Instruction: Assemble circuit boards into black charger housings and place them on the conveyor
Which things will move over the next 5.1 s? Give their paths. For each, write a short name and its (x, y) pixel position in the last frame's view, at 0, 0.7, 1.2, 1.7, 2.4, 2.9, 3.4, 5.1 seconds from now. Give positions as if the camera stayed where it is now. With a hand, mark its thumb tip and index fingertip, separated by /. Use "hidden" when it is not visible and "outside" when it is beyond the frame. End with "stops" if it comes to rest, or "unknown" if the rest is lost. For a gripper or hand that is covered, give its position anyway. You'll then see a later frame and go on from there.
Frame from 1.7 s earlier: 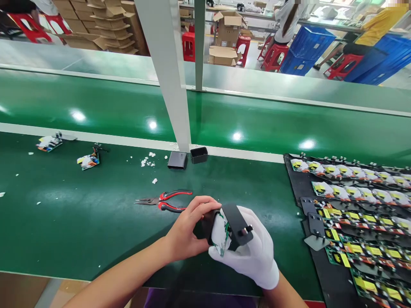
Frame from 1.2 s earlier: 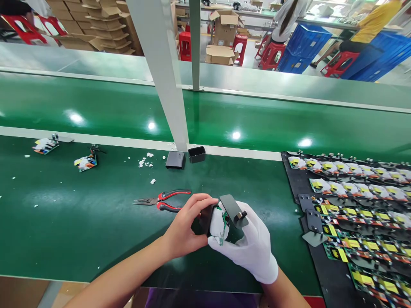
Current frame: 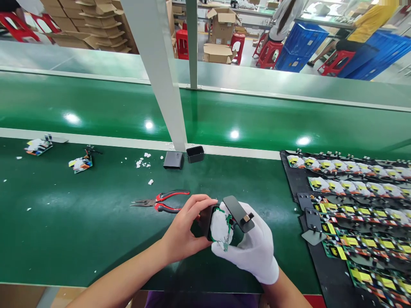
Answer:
black charger housing: (205, 221) (206, 223) (206, 226) (207, 232) (208, 230) (207, 229) (209, 213) hidden
circuit board with plug cap: (222, 227) (220, 227) (221, 231) (222, 241) (221, 237) (215, 232) (218, 211) hidden
left hand: (211, 232)/(218, 204) (210, 229)/(218, 204) (210, 230)/(220, 207) (208, 230)/(223, 210) (207, 230)/(221, 208) (214, 233)/(218, 208) (206, 223)/(217, 198) unknown
right hand: (214, 234)/(223, 213) (213, 234)/(223, 212) (212, 239)/(224, 215) (211, 255)/(222, 236) (211, 248)/(220, 222) (207, 244)/(212, 203) (205, 220)/(205, 193) unknown

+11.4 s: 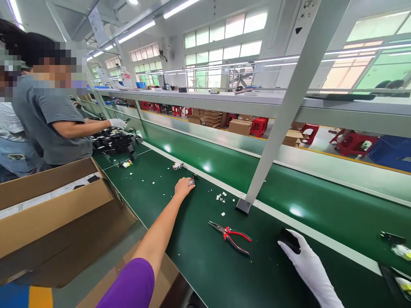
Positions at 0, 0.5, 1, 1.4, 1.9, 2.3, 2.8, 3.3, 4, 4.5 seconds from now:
black charger housing: (289, 240) (266, 264) (268, 266) (268, 266) (268, 266) (268, 266) (268, 266) (268, 266) (270, 258) (271, 254)
circuit board with plug cap: (191, 181) (239, 213) (271, 245) (272, 248) (274, 254) (277, 256) (278, 266) (301, 254) (305, 260) (305, 266)
left hand: (195, 180)/(193, 178) (237, 205)/(237, 208) (265, 234)/(271, 239) (265, 235)/(267, 243) (270, 243)/(268, 247) (273, 250)/(274, 250) (269, 241)/(278, 260) (260, 284)/(272, 256) (265, 259)/(279, 253) (270, 263)/(269, 241)
right hand: (281, 241)/(282, 231) (267, 269)/(258, 243) (281, 261)/(280, 247) (274, 260)/(275, 245) (270, 267)/(275, 243) (274, 262)/(276, 246) (277, 276)/(275, 246) (310, 257)/(301, 243) (314, 262)/(303, 247) (312, 268)/(302, 249)

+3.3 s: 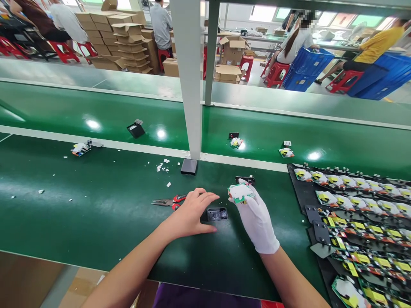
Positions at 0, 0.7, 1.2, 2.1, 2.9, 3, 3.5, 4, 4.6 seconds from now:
black charger housing: (217, 214) (216, 208) (216, 205) (216, 205) (218, 209) (217, 210) (213, 218) (213, 217) (218, 217)
circuit board with plug cap: (240, 193) (243, 198) (243, 202) (241, 205) (237, 207) (237, 212) (226, 221) (225, 221) (236, 216)
left hand: (214, 228)/(220, 200) (213, 210)/(224, 199) (217, 212)/(214, 193) (218, 218)/(219, 192) (219, 223)/(221, 196) (220, 225)/(223, 197) (218, 233)/(227, 204) (215, 229)/(227, 203) (223, 236)/(226, 201)
right hand: (246, 194)/(240, 181) (250, 197)/(242, 185) (248, 203)/(241, 186) (248, 210)/(239, 190) (234, 218)/(239, 192) (232, 222)/(238, 195) (223, 227)/(226, 207) (223, 225)/(225, 209) (231, 225)/(238, 199)

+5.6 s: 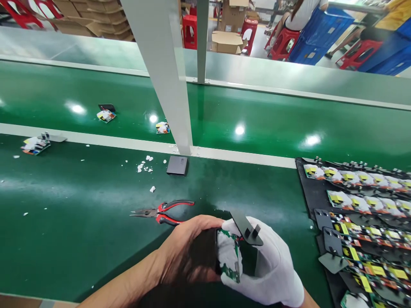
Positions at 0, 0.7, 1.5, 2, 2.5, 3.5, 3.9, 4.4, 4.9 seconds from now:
black charger housing: hidden (210, 255) (212, 262) (219, 240) (217, 221) (209, 213) (209, 216) (209, 211) (189, 212)
circuit board with plug cap: (229, 254) (229, 263) (222, 246) (219, 238) (217, 217) (210, 210) (207, 210) (201, 205) (200, 195)
right hand: (224, 260)/(228, 236) (223, 269)/(224, 235) unknown

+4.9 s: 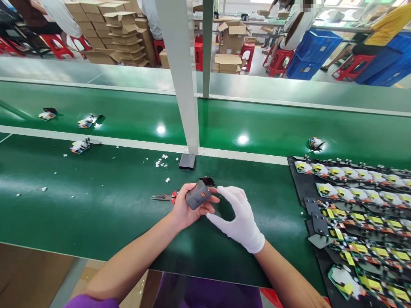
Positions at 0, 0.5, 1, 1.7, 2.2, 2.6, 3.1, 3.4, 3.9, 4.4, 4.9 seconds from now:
black charger housing: (198, 195) (199, 198) (210, 208) (211, 202) (214, 202) (213, 201) (213, 202) (210, 200) (213, 201) (239, 150) (234, 139)
circuit board with plug cap: (206, 182) (208, 183) (217, 193) (211, 201) (216, 198) (216, 199) (213, 201) (210, 200) (215, 198) (239, 148) (238, 133)
left hand: (197, 183)/(215, 191) (198, 185)/(213, 195) (207, 195)/(225, 206) (215, 206)/(219, 189) (215, 207)/(219, 185) (214, 209)/(220, 184) (214, 205)/(218, 184) (214, 204)/(218, 185) (212, 205)/(218, 183) (210, 195)/(212, 175) (210, 193)/(215, 181)
right hand: (212, 209)/(216, 188) (212, 209)/(213, 193) (227, 193)/(223, 192) (223, 195)/(217, 193) (209, 201)/(213, 189) (211, 200)/(213, 190) (218, 195)/(213, 191) (216, 194)/(211, 189) (208, 203)/(208, 191) (227, 153)/(234, 148) (229, 136)/(233, 128)

